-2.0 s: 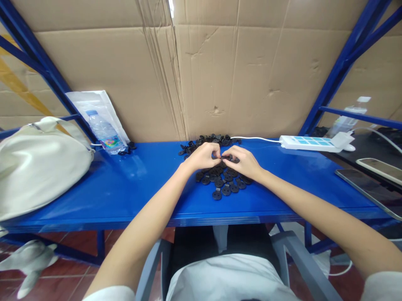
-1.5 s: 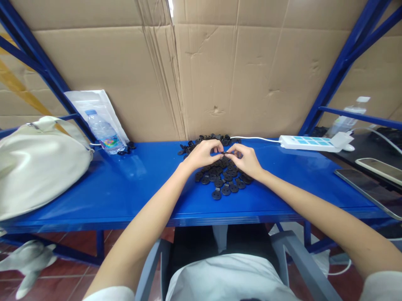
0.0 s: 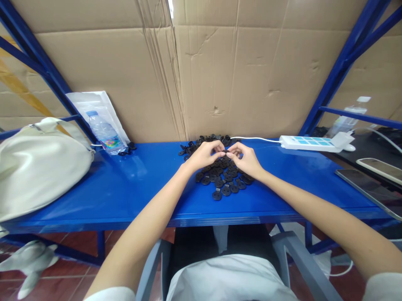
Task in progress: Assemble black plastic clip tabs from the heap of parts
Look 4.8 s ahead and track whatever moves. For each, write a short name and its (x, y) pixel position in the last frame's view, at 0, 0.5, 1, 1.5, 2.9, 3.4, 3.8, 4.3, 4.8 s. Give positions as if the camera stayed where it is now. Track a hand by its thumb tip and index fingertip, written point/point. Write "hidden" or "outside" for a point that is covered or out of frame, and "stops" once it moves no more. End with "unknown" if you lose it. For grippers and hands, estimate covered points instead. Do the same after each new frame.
left hand: (224, 154)/(224, 153) (224, 155)/(221, 155) (224, 154)/(221, 155) (225, 155)/(223, 157) (224, 154)/(221, 160) (224, 155)/(220, 160) (224, 155)/(222, 158) (225, 157)/(219, 160) (225, 154)/(223, 152)

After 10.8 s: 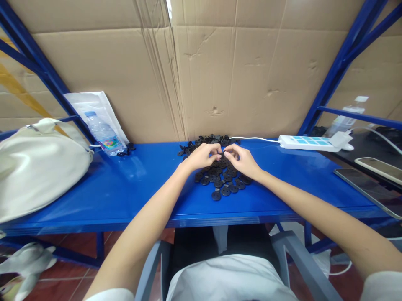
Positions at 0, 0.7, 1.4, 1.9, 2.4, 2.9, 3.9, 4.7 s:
black plastic clip tab: (222, 153) (223, 155) (223, 155) (222, 155) (223, 155) (223, 154) (222, 156) (197, 144)
left hand: (220, 157)/(221, 157) (221, 158)/(222, 156) (221, 158)/(222, 157) (220, 157)/(221, 158) (220, 157)/(221, 158) (221, 156)/(221, 157) (220, 156)/(221, 160) (196, 142)/(197, 147)
right hand: (225, 154)/(224, 153) (225, 156)/(224, 156) (224, 157)/(223, 156) (224, 158)/(223, 156) (224, 158)/(223, 156) (225, 158)/(223, 155) (224, 156)/(225, 156) (219, 152)/(217, 147)

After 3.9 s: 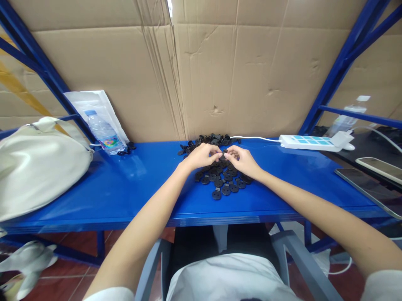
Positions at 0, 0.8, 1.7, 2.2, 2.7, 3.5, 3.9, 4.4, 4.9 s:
black plastic clip tab: (223, 156) (197, 143) hidden hidden hidden hidden hidden hidden hidden
black plastic clip tab: hidden hidden hidden (192, 152) (216, 143) (221, 150) stops
left hand: (221, 156)/(222, 159) (197, 141)/(197, 146) (193, 149)/(190, 149) (196, 157)/(191, 151) (220, 146)/(216, 141) (223, 148)/(219, 156) (224, 149)/(219, 157) stops
right hand: (225, 155)/(226, 155) (219, 151)/(218, 146) (196, 162)/(194, 160) (233, 148)/(229, 149) (224, 143)/(219, 155) (222, 148)/(223, 157) (221, 151)/(225, 158) stops

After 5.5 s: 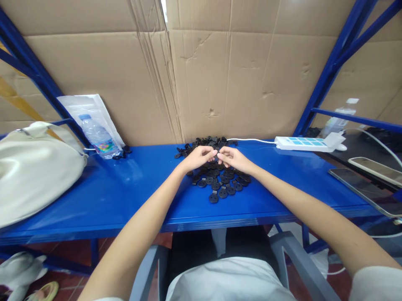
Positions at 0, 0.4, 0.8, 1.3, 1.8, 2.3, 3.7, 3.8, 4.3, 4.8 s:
left hand: (220, 152)/(214, 160) (220, 156)/(214, 164) (219, 157)/(214, 162) (217, 157)/(210, 162) (217, 159)/(209, 163) (216, 157)/(215, 155) (213, 155)/(214, 155) (213, 155)/(214, 155) (215, 154)/(215, 156) (216, 153)/(215, 156)

